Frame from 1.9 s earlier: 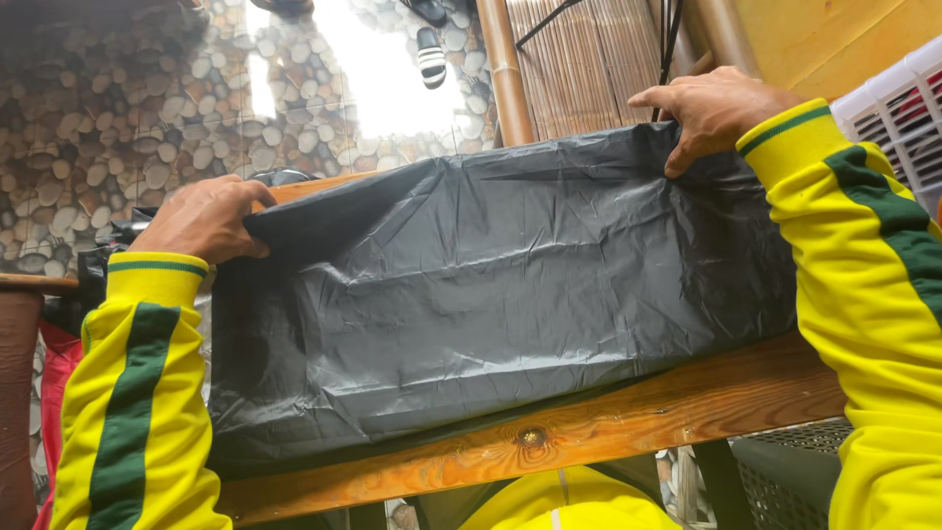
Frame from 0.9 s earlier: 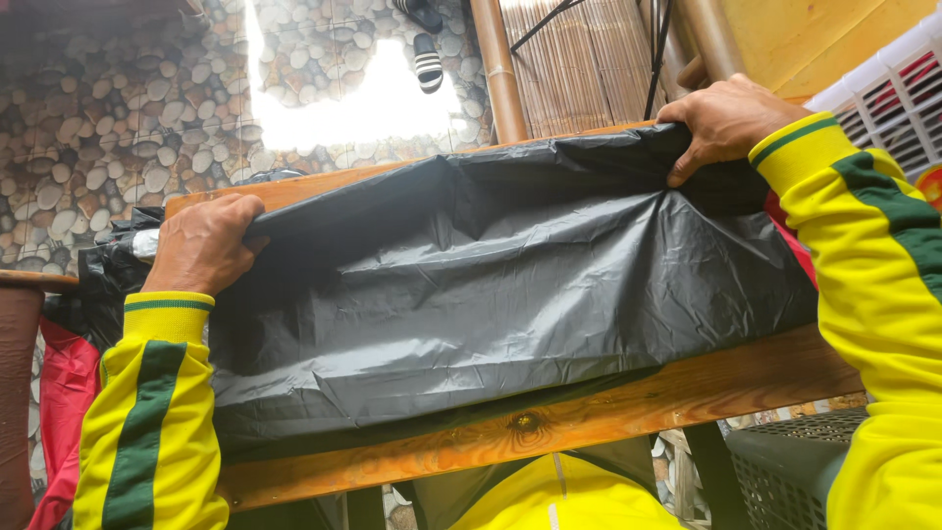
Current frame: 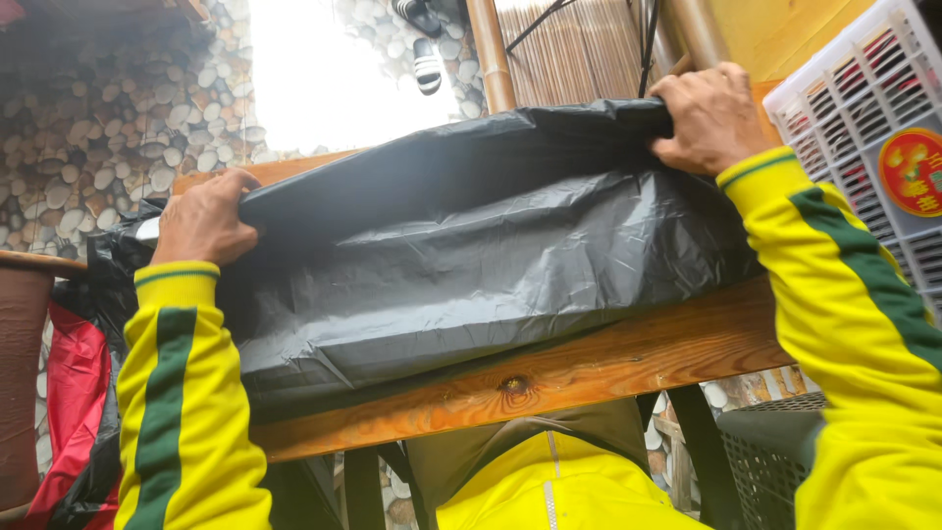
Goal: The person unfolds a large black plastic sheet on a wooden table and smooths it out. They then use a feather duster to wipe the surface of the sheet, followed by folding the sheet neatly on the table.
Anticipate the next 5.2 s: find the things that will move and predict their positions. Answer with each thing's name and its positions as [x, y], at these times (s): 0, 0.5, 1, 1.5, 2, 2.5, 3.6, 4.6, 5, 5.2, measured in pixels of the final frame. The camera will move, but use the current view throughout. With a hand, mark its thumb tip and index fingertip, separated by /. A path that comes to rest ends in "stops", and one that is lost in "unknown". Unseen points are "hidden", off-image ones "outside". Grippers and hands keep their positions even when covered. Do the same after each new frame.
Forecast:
black plastic sheet with silver stripe and red trim: [486, 247] [480, 240] [469, 234] [468, 239] [485, 268] [474, 291] [487, 286] [488, 288] [484, 282] [486, 279]
left hand: [244, 234]/[252, 192] [287, 221]/[272, 156] [412, 380]/[438, 313] [324, 369]/[356, 330] [292, 410]/[329, 374] [325, 427]/[332, 384] [273, 242]/[273, 212] [386, 245]/[393, 175] [546, 423]/[557, 330] [547, 396]/[558, 325]
right hand: [656, 149]/[659, 102] [615, 159]/[623, 95] [587, 279]/[574, 269] [602, 302]/[573, 281] [718, 299]/[652, 287] [674, 356]/[636, 327] [642, 206]/[638, 155] [562, 231]/[543, 141] [491, 220]/[485, 164] [489, 222]/[488, 172]

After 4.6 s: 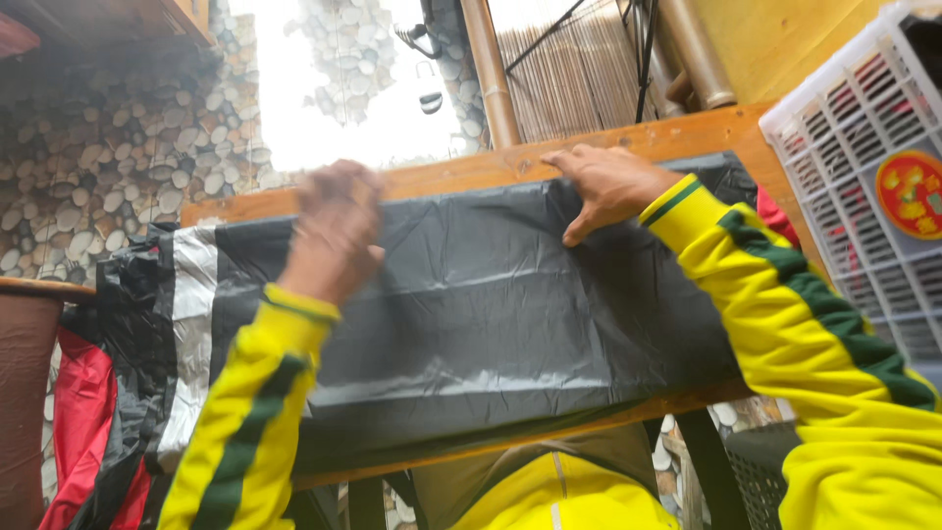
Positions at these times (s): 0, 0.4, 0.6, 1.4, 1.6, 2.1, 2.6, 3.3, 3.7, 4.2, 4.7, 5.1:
black plastic sheet with silver stripe and red trim: [493, 312] [488, 306] [490, 304] [473, 333] [479, 341] [480, 341] [483, 345] [492, 277] [501, 271] [500, 269] [488, 269] [426, 280]
left hand: [391, 271]/[397, 204] [554, 452]/[563, 357] [554, 424]/[563, 352] [559, 417]/[553, 361] [553, 420]/[547, 371] [508, 420]/[533, 380] [493, 421]/[512, 396] [492, 350]/[503, 294] [495, 345]/[504, 284] [497, 261]/[482, 221] [476, 263]/[465, 223] [423, 276]/[414, 234]
right hand: [566, 255]/[544, 165] [495, 245]/[488, 189] [493, 247]/[490, 197] [512, 314]/[524, 323] [536, 364]/[527, 365] [570, 349]/[561, 343] [562, 386]/[540, 346] [550, 346]/[543, 290] [484, 248]/[504, 200] [481, 252]/[493, 204] [501, 245]/[521, 201] [457, 252]/[483, 207]

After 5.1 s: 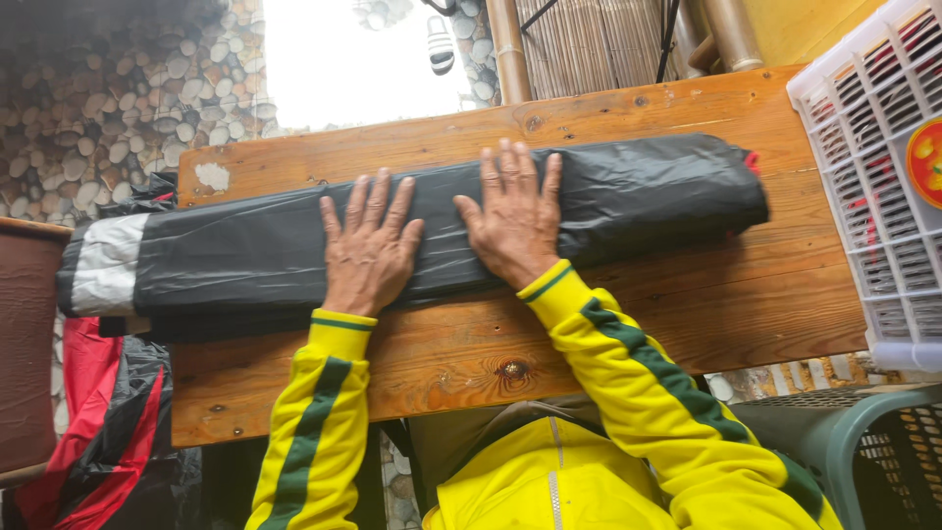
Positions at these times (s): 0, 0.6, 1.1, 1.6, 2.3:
black plastic sheet with silver stripe and red trim: [424, 236] [398, 237] [353, 242] [366, 248] [375, 242]
left hand: [420, 232]/[413, 188] [443, 205]/[430, 173] [409, 218]/[393, 178] [467, 215]/[451, 176] [468, 223]/[450, 175]
right hand: [457, 208]/[485, 162] [448, 207]/[463, 162] [450, 219]/[467, 166] [492, 216]/[510, 166] [446, 204]/[475, 151]

